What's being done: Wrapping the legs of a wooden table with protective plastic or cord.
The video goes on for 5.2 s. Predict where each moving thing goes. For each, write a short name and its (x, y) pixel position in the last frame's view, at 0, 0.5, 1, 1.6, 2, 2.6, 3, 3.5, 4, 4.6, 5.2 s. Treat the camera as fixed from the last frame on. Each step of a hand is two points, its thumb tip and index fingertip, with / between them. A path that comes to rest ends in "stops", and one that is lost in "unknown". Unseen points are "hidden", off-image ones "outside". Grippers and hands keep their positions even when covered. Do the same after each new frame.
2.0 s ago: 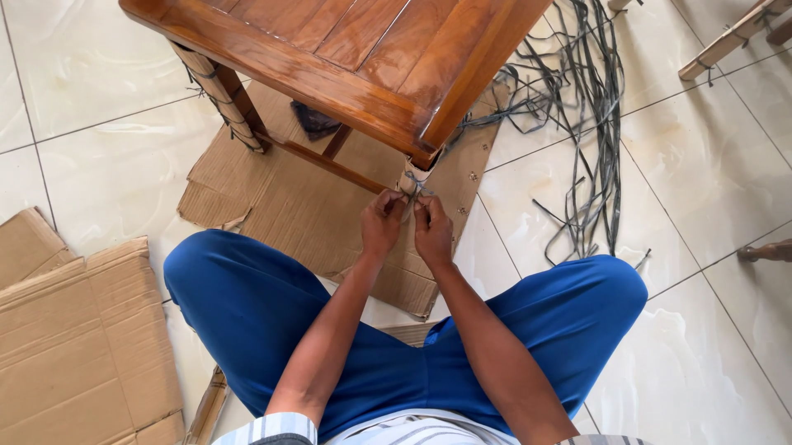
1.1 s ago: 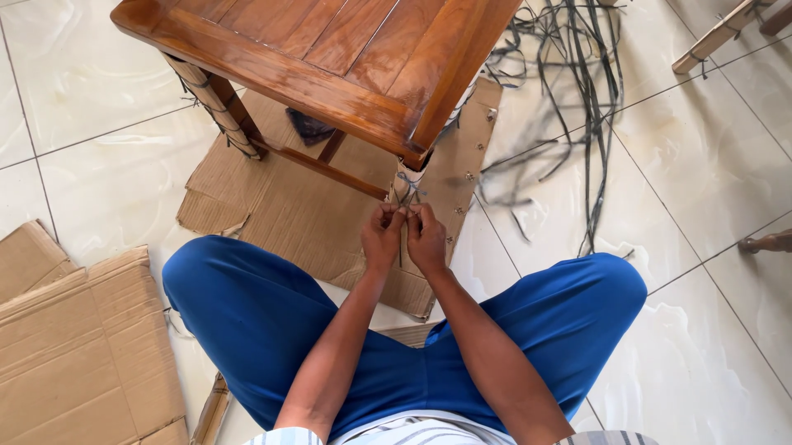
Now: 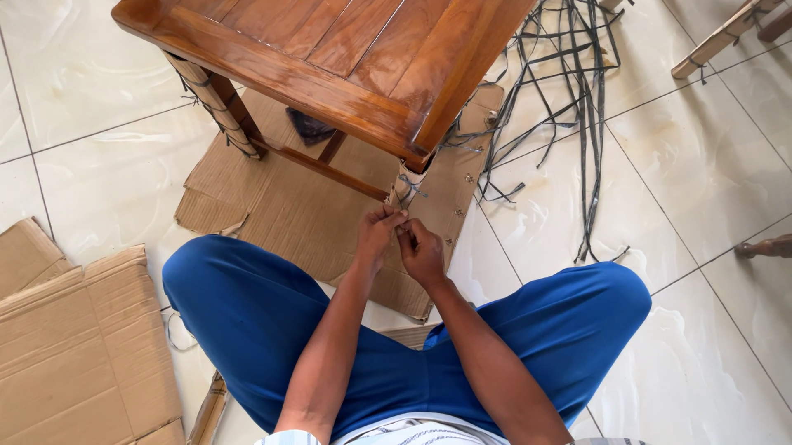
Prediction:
dark grey plastic cord: (401, 215) (406, 209) (406, 213) (401, 213) (403, 208) (403, 202) (403, 204) (409, 196) (410, 197) (414, 214) (409, 211)
left hand: (409, 213)/(402, 215) (411, 219)/(408, 220) (401, 229)/(407, 222) (395, 214)/(395, 216) (396, 204)/(402, 209) (403, 210)/(400, 205) (398, 212)/(399, 209) (387, 207)/(387, 204) (378, 204)/(380, 200) (413, 228)/(412, 221) (409, 230)/(416, 229)
right hand: (400, 229)/(401, 235) (405, 205)/(408, 207) (411, 207)/(409, 208) (406, 213)/(402, 208) (409, 209)/(407, 211) (411, 208)/(407, 207) (412, 209)/(405, 204) (435, 189)/(432, 180) (437, 184)/(440, 178) (424, 215)/(423, 221) (410, 212)/(414, 211)

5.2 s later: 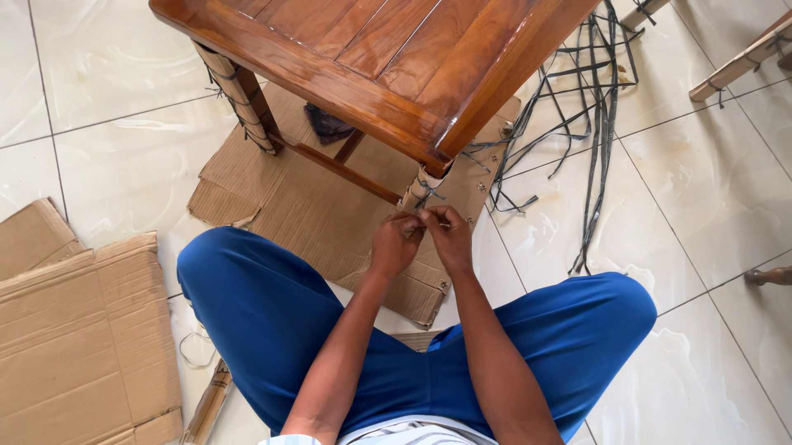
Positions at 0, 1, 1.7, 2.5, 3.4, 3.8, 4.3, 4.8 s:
dark grey plastic cord: (420, 213) (416, 209) (421, 205) (421, 204) (416, 207) (421, 200) (422, 201) (431, 201)
left hand: (419, 231)/(426, 230) (410, 226)/(414, 221) (419, 202)/(417, 210) (421, 201)/(422, 207) (413, 214)/(413, 210) (411, 212)/(409, 210) (414, 215)/(411, 214) (421, 226)/(420, 224)
right hand: (420, 213)/(424, 213) (424, 216)/(418, 206) (423, 212)/(422, 210) (428, 210)/(425, 207) (423, 215)/(418, 207) (436, 201)/(431, 202) (437, 199)/(434, 201) (473, 195)/(457, 196)

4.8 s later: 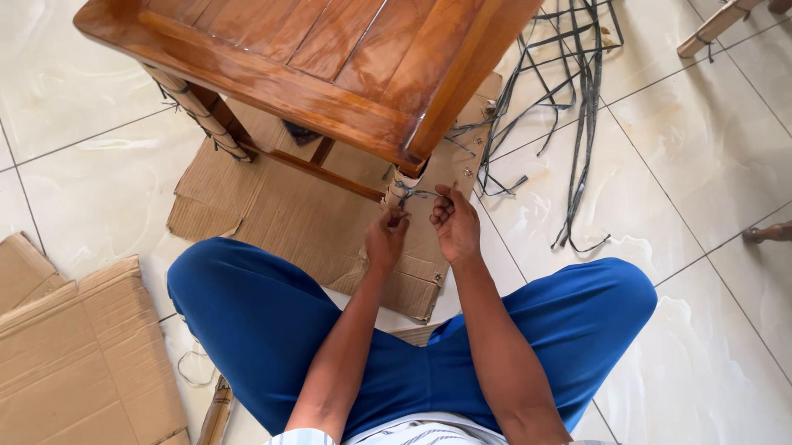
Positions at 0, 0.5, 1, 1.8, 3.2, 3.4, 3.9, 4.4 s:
dark grey plastic cord: (415, 194) (402, 167) stops
dark grey plastic cord: hidden hidden hidden (488, 160) (410, 238) (413, 220) (422, 202) (398, 180)
left hand: (407, 221)/(406, 218) (420, 261)/(417, 251) (415, 278)/(406, 254) (412, 287)/(407, 255) (404, 228)/(410, 232) (408, 234)/(407, 242) (375, 217)/(373, 212) (357, 180)/(371, 138)
right hand: (455, 185)/(439, 188) (452, 205)/(443, 205) (440, 187)/(442, 186) (475, 185)/(468, 178) (432, 273)/(425, 264) (418, 226)/(415, 229) (422, 191)/(419, 185) (405, 178)/(402, 183)

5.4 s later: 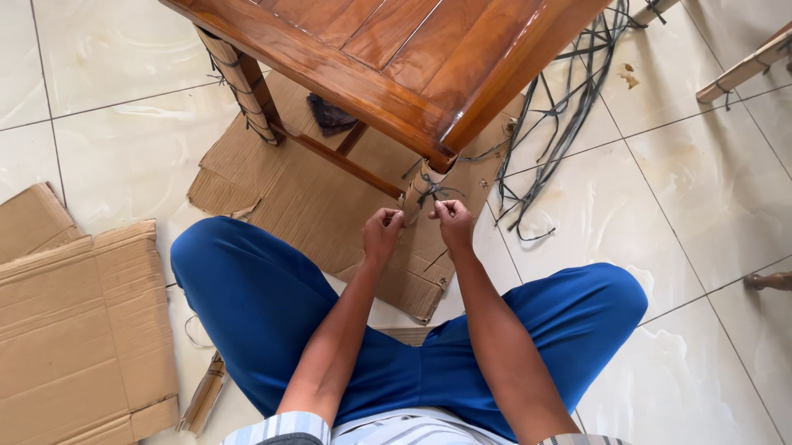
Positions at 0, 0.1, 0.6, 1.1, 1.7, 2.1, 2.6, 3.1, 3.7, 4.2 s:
dark grey plastic cord: (423, 203) (422, 200) (422, 209) (416, 221) (414, 225) (417, 222) (414, 220) (412, 217) (417, 215) (417, 214)
left hand: (403, 216)/(404, 219) (404, 215)/(404, 214) (410, 216)/(409, 212) (415, 218)/(410, 215) (418, 220)/(413, 216) (417, 223)/(414, 218) (411, 230)/(415, 224) (403, 208)/(407, 208) (412, 213)/(410, 213) (416, 223)/(416, 213)
right hand: (438, 204)/(437, 207) (436, 205)/(435, 208) (430, 214)/(428, 215) (420, 225)/(420, 225) (426, 231)/(421, 225) (418, 230)/(419, 222) (423, 224)/(412, 211) (418, 222)/(412, 216) stops

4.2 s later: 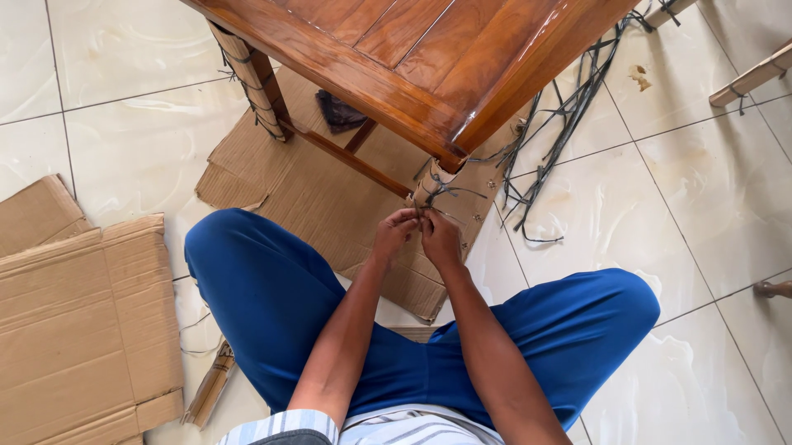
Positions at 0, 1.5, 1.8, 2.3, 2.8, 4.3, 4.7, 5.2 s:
left hand: (419, 222)/(419, 212) (400, 210)/(396, 213) (403, 213)/(401, 214) (408, 225)/(418, 215) (416, 225)/(422, 220) (420, 212)/(417, 217) (418, 217)/(415, 219) (411, 208)/(411, 215)
right hand: (423, 220)/(420, 218) (450, 211)/(441, 205) (456, 204)/(445, 200) (445, 216)/(439, 209) (431, 220)/(425, 209) (425, 216)/(424, 216) (423, 219)/(421, 215) (419, 222)/(417, 214)

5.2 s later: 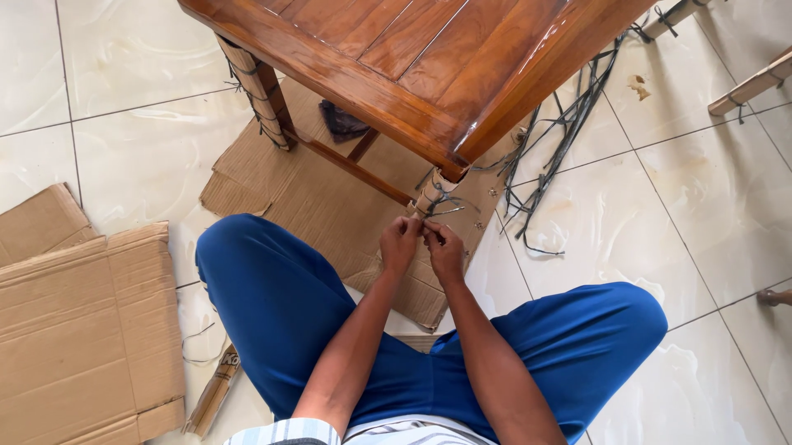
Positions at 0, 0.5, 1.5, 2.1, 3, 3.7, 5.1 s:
left hand: (418, 218)/(418, 224) (421, 220)/(419, 219) (420, 217)/(420, 219) (418, 234)/(413, 232) (433, 283)/(430, 278) (440, 296)/(438, 283) (424, 310)/(436, 286)
right hand: (426, 231)/(424, 223) (423, 233)/(421, 227) (424, 242)/(424, 244) (419, 256)/(417, 253) (478, 241)/(483, 238) (515, 228)/(532, 228) (527, 178)/(531, 176)

